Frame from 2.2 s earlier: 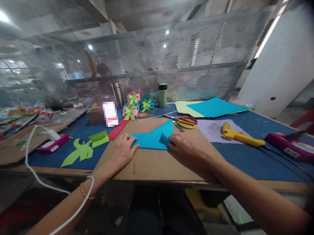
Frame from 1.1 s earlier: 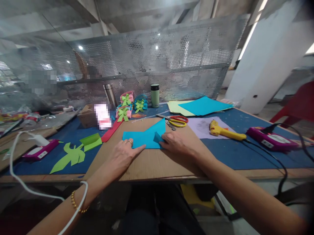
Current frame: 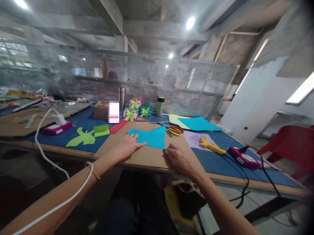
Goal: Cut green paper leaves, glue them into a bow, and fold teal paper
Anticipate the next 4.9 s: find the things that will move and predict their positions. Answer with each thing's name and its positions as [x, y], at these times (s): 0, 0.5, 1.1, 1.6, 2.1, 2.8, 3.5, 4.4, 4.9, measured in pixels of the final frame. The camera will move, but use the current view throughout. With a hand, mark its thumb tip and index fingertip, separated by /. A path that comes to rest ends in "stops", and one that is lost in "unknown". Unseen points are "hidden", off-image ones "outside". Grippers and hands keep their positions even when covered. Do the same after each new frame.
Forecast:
slim metal knife: [169, 133] [169, 133] [169, 133] [169, 133] [169, 133] [169, 133] [169, 133] [175, 139] [179, 144]
left hand: [135, 143]/[146, 143] [139, 144]/[144, 143] [144, 147]/[140, 147] [138, 147]/[133, 143] [138, 143]/[130, 144] [126, 138]/[120, 135] [150, 151]/[149, 147] [152, 152]/[149, 147] [152, 141]/[148, 144]
right hand: [166, 152]/[168, 160] [149, 143]/[147, 143] [149, 143]/[149, 143] [149, 143]/[149, 143] [147, 143]/[149, 142] [147, 144]/[147, 141] [149, 145]/[149, 144] unknown

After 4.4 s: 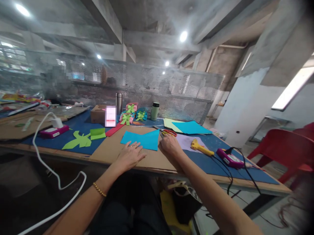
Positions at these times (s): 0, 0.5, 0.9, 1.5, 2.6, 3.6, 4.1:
slim metal knife: [168, 142] [172, 146] [174, 147] [167, 140] [163, 150] stops
left hand: [146, 154]/[143, 149] [147, 143]/[142, 146] [146, 146]/[143, 138] [146, 147]/[144, 138] [147, 143]/[149, 141] [143, 141]/[148, 140] [143, 141]/[148, 140]

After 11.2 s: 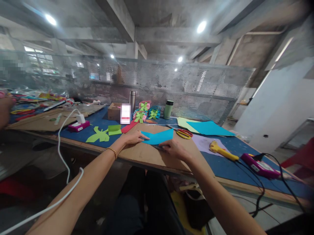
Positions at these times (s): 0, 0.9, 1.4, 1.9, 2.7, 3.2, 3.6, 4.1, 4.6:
slim metal knife: [159, 146] [158, 146] [159, 149] [156, 147] [153, 146] [152, 146] [152, 145] [151, 145] [150, 144]
left hand: [144, 140]/[149, 140] [145, 140]/[149, 140] [144, 139]/[149, 140] [143, 139]/[148, 140] [143, 138]/[148, 140] [142, 139]/[148, 138] [137, 137]/[141, 137] stops
right hand: [164, 147]/[158, 147] [161, 148]/[158, 148] [162, 150]/[158, 149] [160, 149]/[156, 147] [157, 148]/[154, 146] [156, 147]/[152, 145] [155, 147]/[152, 145] [153, 147]/[149, 145] [152, 146]/[148, 146]

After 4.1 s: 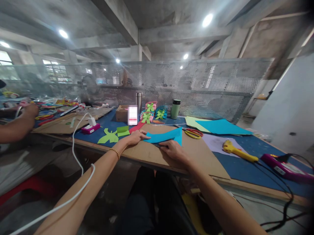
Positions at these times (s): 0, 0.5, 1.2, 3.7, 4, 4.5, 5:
teal paper sheet: [167, 136] [168, 136] [168, 136] hidden [170, 136] [170, 135] [173, 137]
slim metal knife: [159, 146] [158, 145] [158, 145] [155, 144] [155, 145] [154, 145] [151, 147]

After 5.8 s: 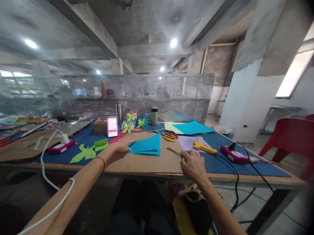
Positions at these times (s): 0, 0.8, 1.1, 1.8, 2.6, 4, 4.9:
teal paper sheet: [148, 145] [151, 145] [151, 145] [151, 145] [150, 145] [141, 164] [149, 153]
teal paper strip: hidden [135, 151] [123, 144] [91, 155] stops
slim metal knife: [176, 153] [179, 153] [178, 152] [177, 153] [183, 157] stops
left hand: [131, 151]/[138, 140] [135, 152]/[135, 152] [117, 144]/[115, 149] [123, 143]/[119, 143] [140, 155]/[139, 157] [127, 173]/[127, 168] [134, 161]/[134, 164]
right hand: [183, 157]/[180, 154] [181, 156]/[179, 155] [181, 156]/[179, 155] [181, 155]/[180, 153] [151, 165]/[151, 163] unknown

